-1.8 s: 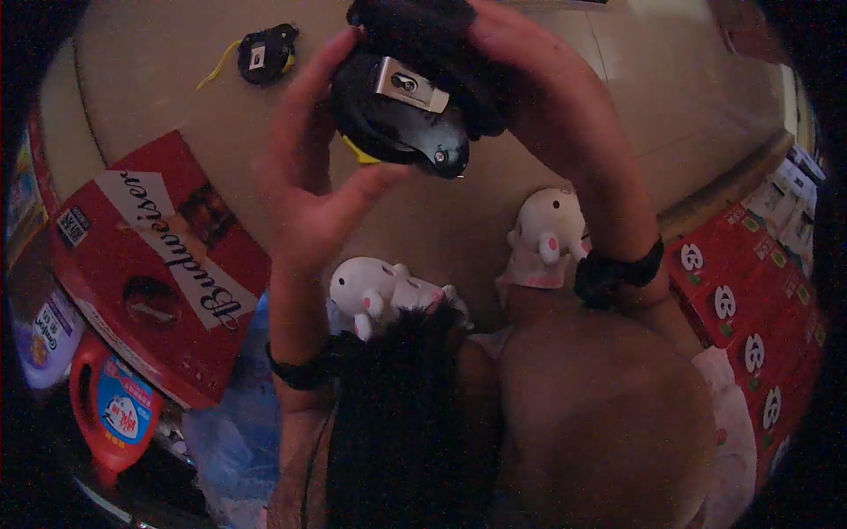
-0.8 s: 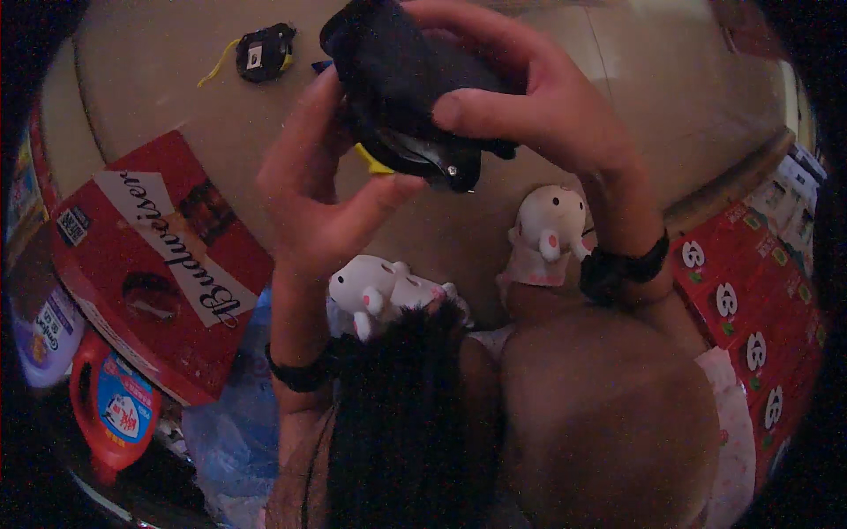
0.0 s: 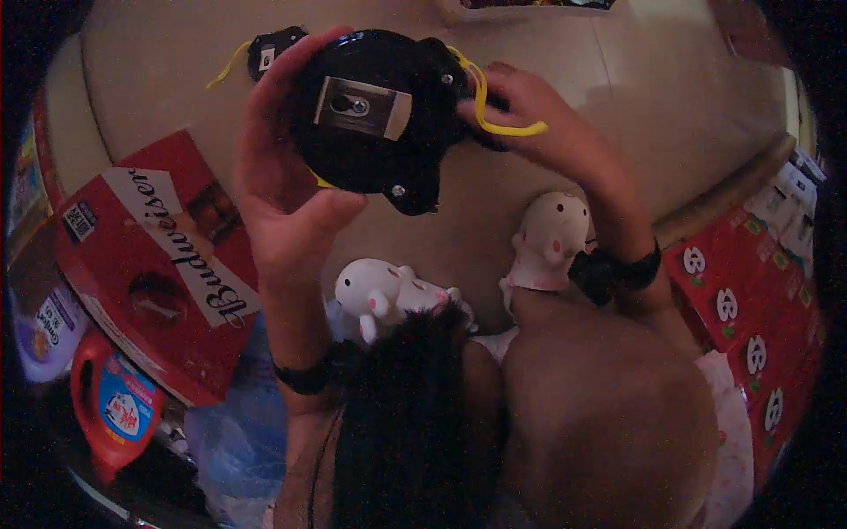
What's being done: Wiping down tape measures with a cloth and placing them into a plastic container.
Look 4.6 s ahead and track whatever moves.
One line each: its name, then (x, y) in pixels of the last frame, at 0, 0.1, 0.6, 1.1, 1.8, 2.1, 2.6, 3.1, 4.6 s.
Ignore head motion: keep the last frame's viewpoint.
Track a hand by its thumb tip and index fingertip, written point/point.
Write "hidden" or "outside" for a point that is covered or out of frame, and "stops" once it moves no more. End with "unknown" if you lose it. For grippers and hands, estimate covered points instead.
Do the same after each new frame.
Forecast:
black and yellow tape measure: (371, 116) (379, 117) (430, 127) outside outside outside stops
left hand: (369, 192)/(299, 42) (370, 200)/(306, 43) (422, 187)/(393, 47) (267, 109)/(244, 84) (282, 107)/(263, 84) (289, 113)/(272, 90) (288, 115)/(268, 92) (289, 117)/(268, 94) (294, 120)/(277, 98)
right hand: (471, 111)/(467, 100) (484, 99)/(484, 73) (446, 135)/(412, 51) outside outside outside outside outside outside

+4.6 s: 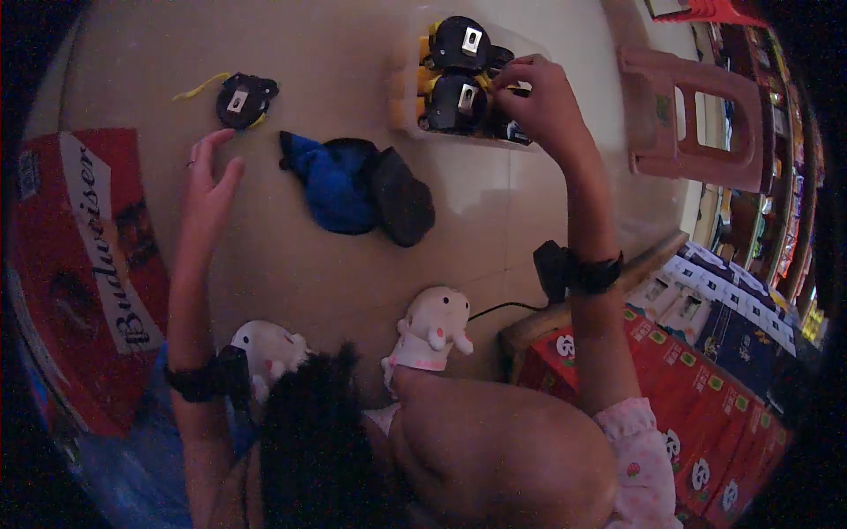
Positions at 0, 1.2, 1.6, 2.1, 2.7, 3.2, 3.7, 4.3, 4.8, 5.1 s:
black and yellow tape measure: (245, 101) (245, 101) (245, 101) (245, 101) (245, 101) (245, 101) (244, 104) (255, 118) (282, 205) (275, 224)
blue and dark gray cloth: (360, 186) (360, 186) (360, 186) (360, 186) (360, 186) (360, 186) (360, 186) (358, 182) (474, 206) (495, 200)
left hand: (235, 163)/(227, 135) (236, 158)/(229, 134) (236, 159)/(228, 134) (236, 158)/(230, 133) (236, 161)/(228, 135) (235, 160)/(226, 136) (265, 127)/(214, 88) (274, 151)/(230, 91) (280, 290)/(261, 114) (243, 273)/(279, 116)
right hand: (501, 93)/(503, 81) (500, 62)/(507, 57) (491, 59)/(496, 59) (494, 47)/(496, 43) (501, 45)/(495, 32) (539, 49)/(537, 35) (541, 76)/(551, 61) (404, 202)/(411, 162) (561, 199)/(548, 171) (577, 211)/(573, 179)

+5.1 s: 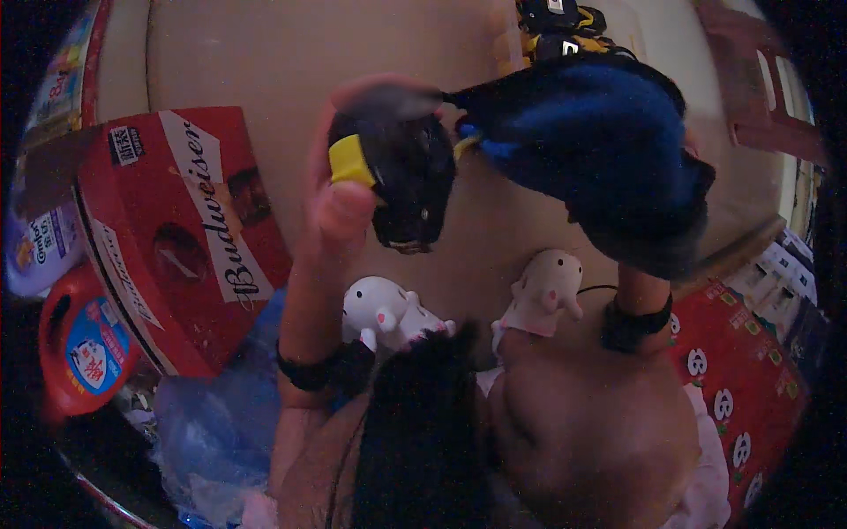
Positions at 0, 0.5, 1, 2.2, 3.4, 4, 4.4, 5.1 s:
black and yellow tape measure: (394, 169) (434, 142) (475, 132) (438, 116) (443, 129) (437, 133) (410, 144) (430, 130)
blue and dark gray cloth: (596, 148) (562, 208) (539, 132) (468, 128) (477, 138) (469, 141) (433, 162) (458, 137)
left hand: (367, 205)/(385, 82) (437, 189)/(421, 57) (450, 169)/(446, 69) (455, 150)/(446, 59) (471, 173)/(422, 78) (456, 171)/(430, 75) (457, 168)/(421, 82) (462, 172)/(440, 82)
right hand: (672, 160)/(665, 127) (531, 167)/(530, 138) (499, 115)/(509, 71) (503, 61)/(472, 77) (491, 79)/(470, 83) (459, 84)/(472, 70) (424, 123)/(461, 65) (453, 68)/(451, 70)

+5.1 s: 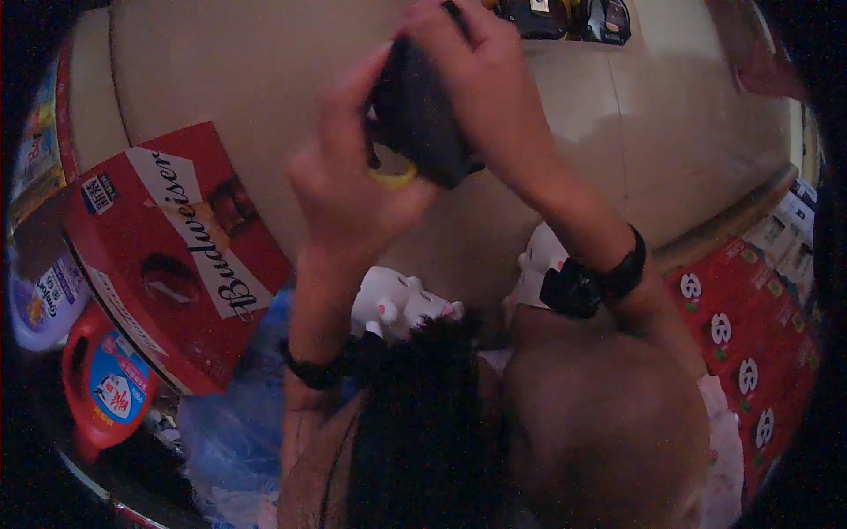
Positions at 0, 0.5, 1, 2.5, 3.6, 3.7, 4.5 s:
black and yellow tape measure: (388, 106) (378, 125) (403, 108) (354, 106) (424, 148) (437, 149) (407, 141)
blue and dark gray cloth: (430, 108) (422, 149) (453, 108) (471, 108) (464, 103) (474, 104) (499, 81)
left hand: (436, 147)/(383, 50) (434, 142)/(375, 54) (437, 147)/(367, 61) (424, 162)/(300, 55) (447, 161)/(415, 72) (444, 161)/(413, 75) (459, 172)/(381, 78)
right hand: (400, 31)/(406, 36) (379, 102)/(404, 58) (438, 29)/(408, 40) (477, 96)/(458, 74) (440, 55)/(406, 74) (433, 44)/(406, 78) (582, 19)/(467, 9)

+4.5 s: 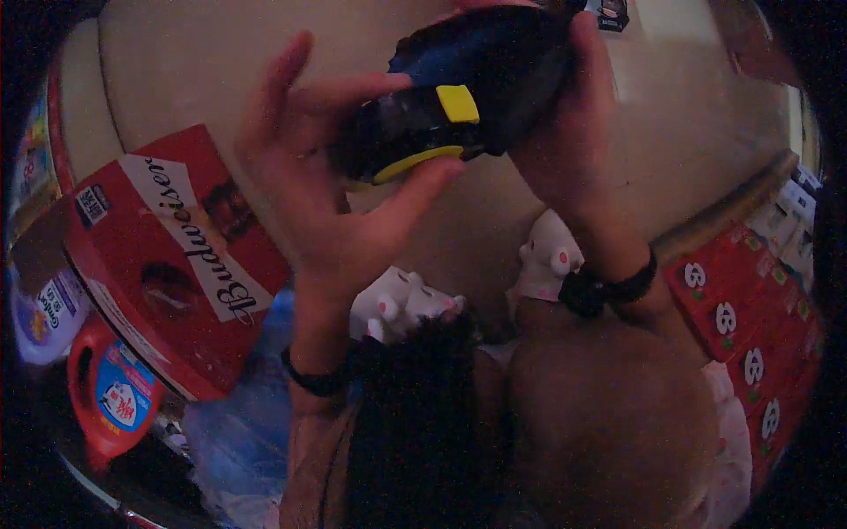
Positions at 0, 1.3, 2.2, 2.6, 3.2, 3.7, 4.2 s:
black and yellow tape measure: (408, 132) (425, 93) (444, 104) (424, 96) (398, 130) (415, 126) (422, 121)
blue and dark gray cloth: (503, 69) (496, 92) (485, 72) (463, 113) (414, 146) (439, 137) (488, 81)
left hand: (462, 164)/(379, 67) (453, 128)/(400, 31) (433, 140)/(416, 69) (418, 133)/(399, 64) (399, 124)/(382, 65) (427, 143)/(417, 70) (444, 141)/(393, 69)
right hand: (590, 5)/outside (490, 33)/(445, 54) (471, 41)/(466, 46) (438, 32)/(441, 28) (385, 66)/(406, 55) (432, 74)/(427, 57) outside/(430, 10)

